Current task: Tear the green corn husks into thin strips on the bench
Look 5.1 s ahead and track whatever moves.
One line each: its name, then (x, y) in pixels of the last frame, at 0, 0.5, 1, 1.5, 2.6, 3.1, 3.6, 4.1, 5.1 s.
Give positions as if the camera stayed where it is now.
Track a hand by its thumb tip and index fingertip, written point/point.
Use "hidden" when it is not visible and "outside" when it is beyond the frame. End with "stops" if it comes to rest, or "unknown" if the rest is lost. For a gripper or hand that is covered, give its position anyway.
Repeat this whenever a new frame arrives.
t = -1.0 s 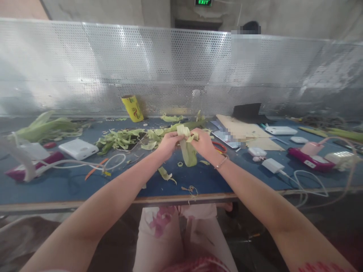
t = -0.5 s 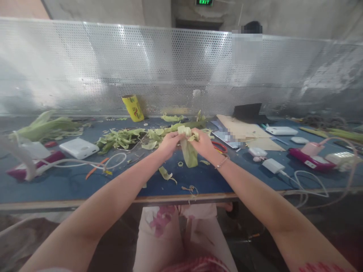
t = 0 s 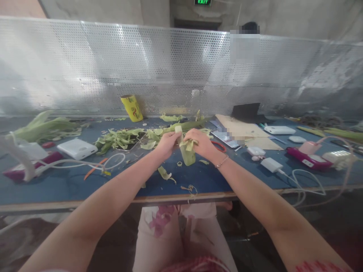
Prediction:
pale green corn husk: (186, 147) (188, 141) (186, 141) (186, 142) (183, 144) (181, 145) (179, 144) (177, 143) (184, 144)
left hand: (184, 133)/(181, 138) (187, 134)/(184, 139) (184, 135)/(182, 135) (186, 136)/(186, 134) (189, 140)/(188, 136) (186, 137)/(185, 137) (183, 135)/(181, 135) (179, 133)/(178, 134) (186, 135)/(186, 135)
right hand: (189, 143)/(184, 144) (187, 138)/(187, 137) (187, 137)/(187, 136) (186, 138)/(187, 137) (189, 140)/(188, 137) (189, 141)/(189, 138) (189, 140)/(186, 136) (224, 138)/(224, 138) (193, 139)/(193, 137)

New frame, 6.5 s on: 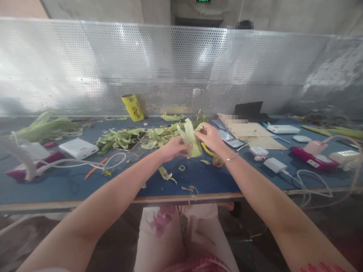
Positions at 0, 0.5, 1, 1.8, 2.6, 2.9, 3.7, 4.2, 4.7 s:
pale green corn husk: (191, 139) (177, 131) (175, 132) (165, 131) (166, 133) (170, 130) (186, 137) (186, 136) (181, 137)
left hand: (195, 148)/(195, 141) (185, 143)/(185, 133) (185, 140)/(185, 137) (166, 124)/(169, 123) (166, 117)/(165, 125) (179, 124)/(175, 134) (186, 140)/(190, 141) (189, 138)/(189, 139) (185, 136)/(185, 138)
right hand: (195, 132)/(197, 132) (190, 137)/(192, 136) (187, 148)/(186, 145) (190, 147)/(183, 149) (189, 146)/(184, 144) (188, 145)/(184, 140) (190, 135)/(191, 134) (192, 134)/(195, 131) (192, 135)/(195, 132)

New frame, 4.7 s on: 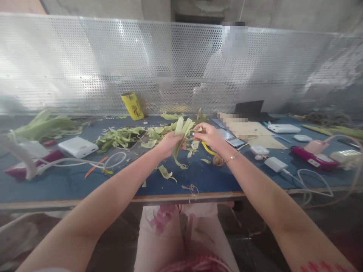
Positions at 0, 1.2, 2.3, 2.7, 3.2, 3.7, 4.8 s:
pale green corn husk: (181, 136) (189, 134) (172, 115) (163, 121) (162, 124) stops
yellow-handled scissors: (208, 149) (208, 149) (207, 144) (202, 135) (201, 143) (201, 142) (203, 137)
left hand: (185, 135)/(185, 136) (194, 140)/(194, 141) (177, 124)/(178, 126) (172, 126)/(171, 126) (168, 125)/(168, 125) (166, 124)/(166, 124) (171, 125)/(171, 126)
right hand: (192, 134)/(195, 131) (198, 128)/(200, 130) (210, 145)/(212, 146) (208, 142)/(209, 141) (194, 142)/(203, 142) (193, 142)/(201, 145) (195, 135)/(201, 144)

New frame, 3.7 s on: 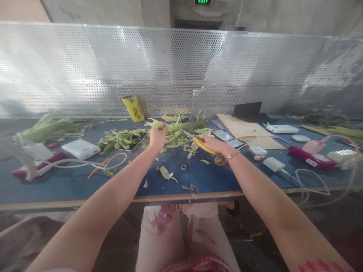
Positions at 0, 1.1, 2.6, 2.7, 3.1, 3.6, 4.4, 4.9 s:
pale green corn husk: (161, 125) (163, 126) (167, 118) (170, 119) (180, 123) (181, 124) (187, 139) (191, 141)
yellow-handled scissors: (200, 144) (202, 138) hidden hidden hidden hidden (202, 152) (202, 152)
right hand: (193, 143)/(201, 146) (195, 137)/(201, 145) (192, 145)/(184, 138) (192, 147)/(182, 139) (191, 145)/(188, 146) (190, 140)/(190, 143) (193, 134)/(190, 136) (194, 134)/(194, 135)

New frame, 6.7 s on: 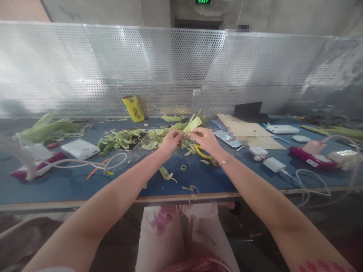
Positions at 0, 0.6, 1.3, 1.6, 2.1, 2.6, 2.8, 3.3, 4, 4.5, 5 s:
left hand: (185, 132)/(182, 136) (187, 135)/(183, 135) (187, 134)/(184, 137) (186, 133)/(182, 136) (188, 135)/(186, 138) (186, 136)/(187, 138) (188, 137)/(188, 138) (191, 140)/(189, 138) (191, 139)/(187, 138) (188, 139)/(186, 136) (188, 140)/(187, 137)

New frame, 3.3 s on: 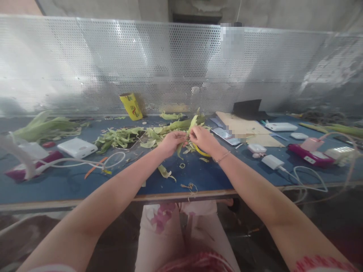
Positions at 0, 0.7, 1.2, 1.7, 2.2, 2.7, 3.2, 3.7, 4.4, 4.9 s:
left hand: (190, 138)/(188, 136) (190, 137)/(186, 136) (187, 137)/(185, 134) (187, 138)/(185, 135) (187, 137)/(182, 132) (188, 138)/(187, 137) (187, 134)/(186, 136) (187, 133)/(183, 134) (183, 130)/(179, 133) (180, 128)/(177, 132)
right hand: (192, 135)/(191, 137) (191, 135)/(187, 130) (192, 133)/(185, 131) (191, 133)/(188, 134) (191, 133)/(189, 134) (189, 135)/(188, 136) (188, 135)/(189, 131) (188, 137)/(189, 137) (188, 137)/(188, 138) (189, 136)/(185, 137)

